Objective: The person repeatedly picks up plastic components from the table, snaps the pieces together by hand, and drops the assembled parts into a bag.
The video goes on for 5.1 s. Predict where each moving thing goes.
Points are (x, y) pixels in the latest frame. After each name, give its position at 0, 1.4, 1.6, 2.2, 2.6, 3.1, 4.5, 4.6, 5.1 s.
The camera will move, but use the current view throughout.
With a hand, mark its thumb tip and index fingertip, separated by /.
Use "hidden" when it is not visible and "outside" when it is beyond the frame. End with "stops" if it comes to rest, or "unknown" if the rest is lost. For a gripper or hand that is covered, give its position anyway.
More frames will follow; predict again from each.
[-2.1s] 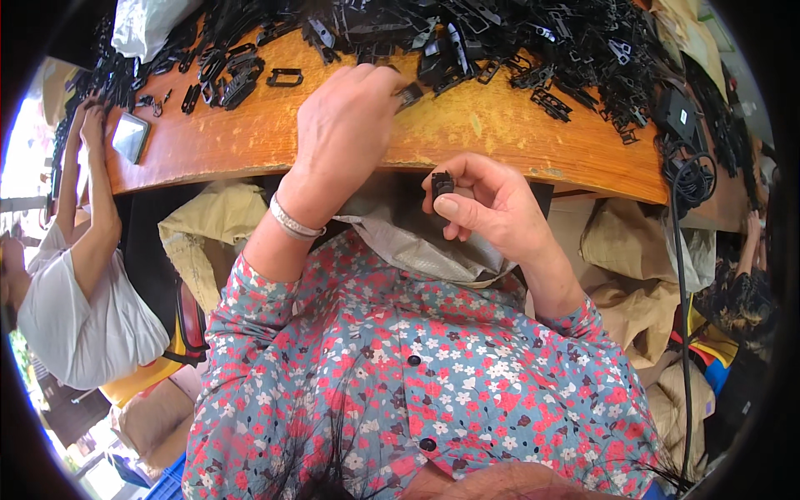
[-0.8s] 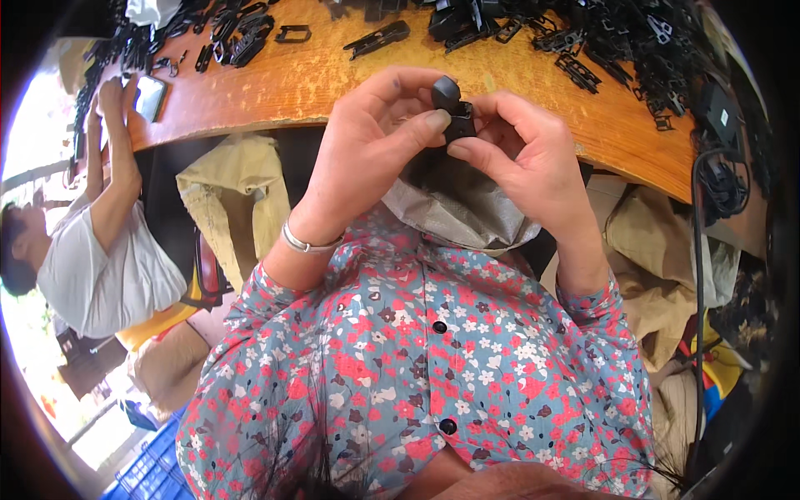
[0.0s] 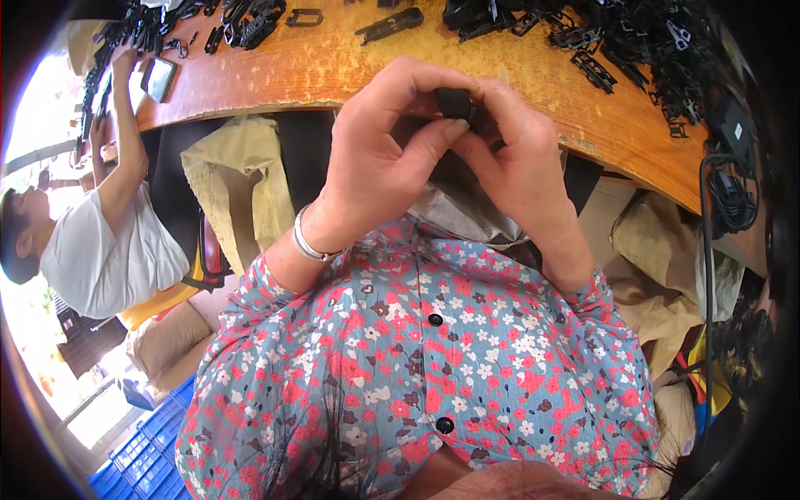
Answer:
black plastic buckle body: (476, 115) (429, 184) (443, 187) hidden hidden hidden hidden hidden hidden
black plastic buckle lever: (454, 104) (415, 177) (432, 183) hidden hidden hidden hidden hidden hidden
black rectangular plastic frame: (304, 18) (304, 18) (304, 18) (333, 13) (359, 26) (368, 31) stops
black slotted buckle insert: (592, 71) (592, 71) (592, 71) (592, 71) (592, 75) (599, 77) (473, 48) (471, 47) (457, 55)
small black clip piece: hidden hidden hidden hidden hidden hidden (571, 58) (549, 86) (490, 55)
left hand: (454, 127)/(461, 87) (392, 99)/(425, 110) (410, 111)/(434, 117) (337, 31)/(335, 10) (357, 39)/(355, 29) (378, 41)/(369, 16) (464, 47)/(464, 36) (461, 46)/(460, 35) (451, 73)/(452, 51)
right hand: (450, 133)/(457, 91) (429, 198)/(422, 185) (441, 199)/(436, 184) (586, 111)/(588, 100) (595, 88)/(602, 85) (605, 97)/(608, 86) (577, 83)/(579, 63) (541, 87)/(544, 70) (468, 58)/(463, 48)

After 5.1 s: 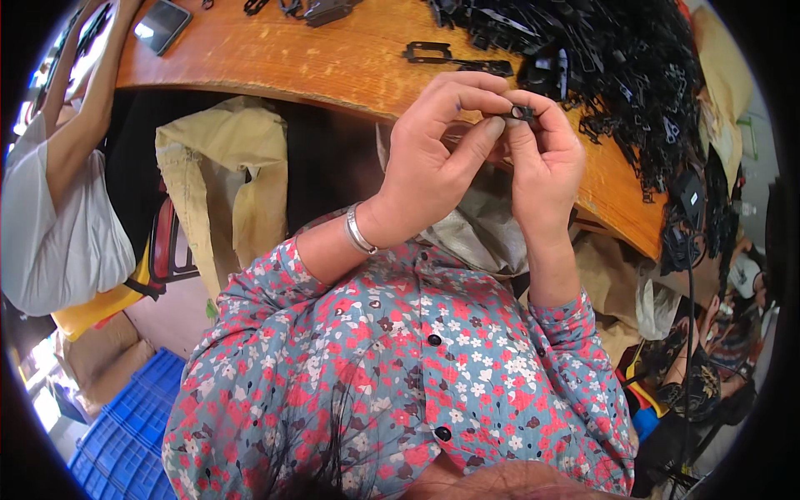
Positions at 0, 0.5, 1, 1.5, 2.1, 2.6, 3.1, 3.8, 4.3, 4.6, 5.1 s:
black rectangular plastic frame: (428, 52) (428, 52) (434, 52) (436, 58) (441, 106) (433, 142) (478, 175) (489, 155) (482, 135) (483, 136) (486, 144)
black plastic buckle lever: (484, 67) (484, 67) (484, 67) (484, 67) (484, 67) (484, 67) (481, 71) (470, 79) (477, 111) (474, 112) (472, 129)
black slotted buckle insert: (512, 115) (465, 86) hidden hidden hidden hidden hidden hidden hidden hidden hidden
small black clip piece: (526, 114) (471, 76) hidden hidden hidden hidden hidden hidden hidden hidden hidden
left hand: (492, 122)/(499, 103) (455, 103)/(450, 93) (439, 120)/(446, 103) (441, 122)/(446, 106) (415, 98)/(418, 89) (434, 115)/(442, 118) (444, 77)/(454, 61) (459, 89)/(464, 65) (466, 137)/(475, 98) (471, 148)/(477, 98) (467, 148)/(482, 121)
right hand: (507, 111)/(503, 98) (474, 84)/(470, 74) (442, 41)/(443, 32) (438, 54)/(446, 46) (461, 110)/(464, 102) (440, 142)/(419, 150) (487, 170)/(461, 178) (492, 161)/(476, 149) (467, 153)/(476, 134) (462, 154)/(479, 136) (452, 155)/(478, 121)

